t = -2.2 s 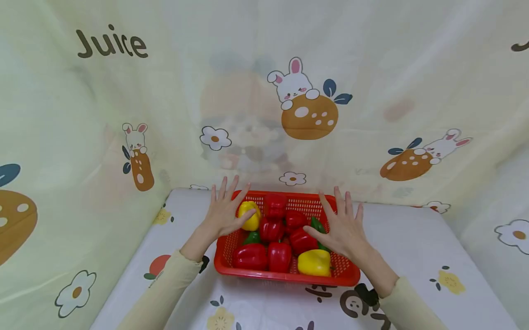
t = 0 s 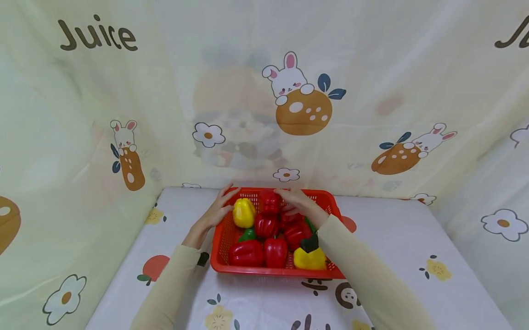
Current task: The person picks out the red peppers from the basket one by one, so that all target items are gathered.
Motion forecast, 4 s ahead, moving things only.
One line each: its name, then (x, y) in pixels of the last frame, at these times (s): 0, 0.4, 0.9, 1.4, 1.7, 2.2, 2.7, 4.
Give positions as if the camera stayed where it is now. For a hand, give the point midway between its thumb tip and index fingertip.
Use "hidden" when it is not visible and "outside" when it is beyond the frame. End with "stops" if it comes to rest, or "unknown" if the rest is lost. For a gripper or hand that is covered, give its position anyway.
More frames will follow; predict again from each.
red bell pepper: (269, 203) (268, 203) (270, 202) (283, 197) (292, 189) (324, 174) (353, 188) (386, 214)
right hand: (285, 192) (282, 192) (281, 192) (297, 185) (306, 179) (337, 168) (365, 181) (394, 214)

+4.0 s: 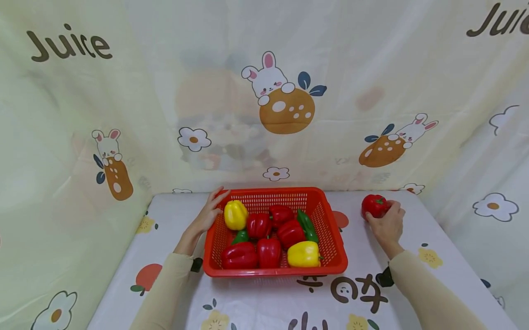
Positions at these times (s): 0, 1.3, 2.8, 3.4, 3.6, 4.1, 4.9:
right hand: (383, 206) (374, 189) (297, 206) (296, 217) (299, 220) stops

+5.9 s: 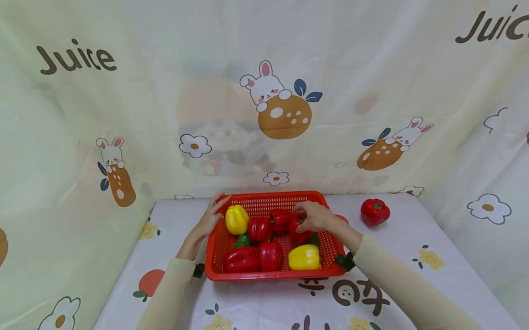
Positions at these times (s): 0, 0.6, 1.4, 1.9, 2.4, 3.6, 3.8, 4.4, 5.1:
red bell pepper: (302, 227) (310, 212) (339, 198) (373, 193) (399, 195) (400, 221) (400, 223) stops
right hand: (302, 219) (313, 205) (342, 190) (376, 185) (404, 187) (405, 213) (406, 214) (403, 217) (391, 202)

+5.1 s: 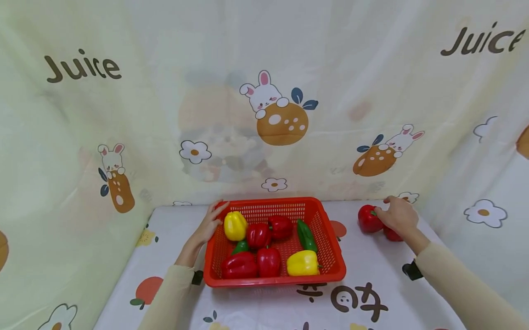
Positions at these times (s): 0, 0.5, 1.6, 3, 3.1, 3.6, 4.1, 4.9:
right hand: (386, 207) (348, 201) (283, 215) (282, 224) (282, 224) (286, 220) stops

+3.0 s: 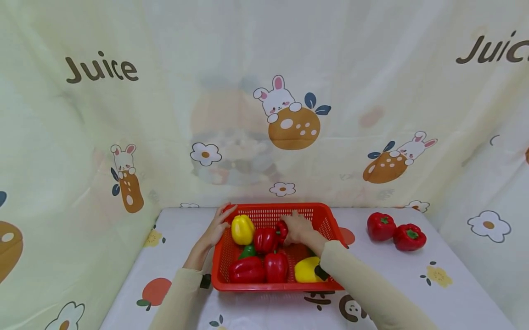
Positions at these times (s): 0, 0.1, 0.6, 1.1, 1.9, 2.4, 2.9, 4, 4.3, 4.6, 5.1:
red bell pepper: (285, 232) (286, 232) (290, 229) (290, 228) (292, 230) (298, 229) (300, 224) (334, 223) (350, 224) (371, 226) (388, 237)
right hand: (290, 229) (290, 229) (294, 225) (294, 224) (296, 226) (302, 225) (306, 220) (343, 221) (358, 220) (379, 221) (397, 232)

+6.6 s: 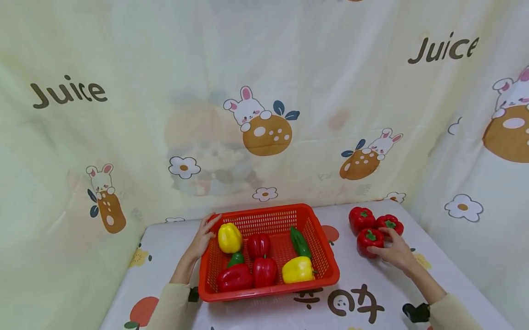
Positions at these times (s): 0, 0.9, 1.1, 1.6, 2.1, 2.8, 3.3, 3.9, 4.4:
red bell pepper: (259, 246) (259, 246) (259, 246) (259, 246) (259, 246) (259, 247) (259, 236) (268, 221) (293, 222)
right hand: (379, 236) (360, 216) (337, 212) (287, 221) (270, 230) (264, 234) (264, 218) (274, 213) (299, 215)

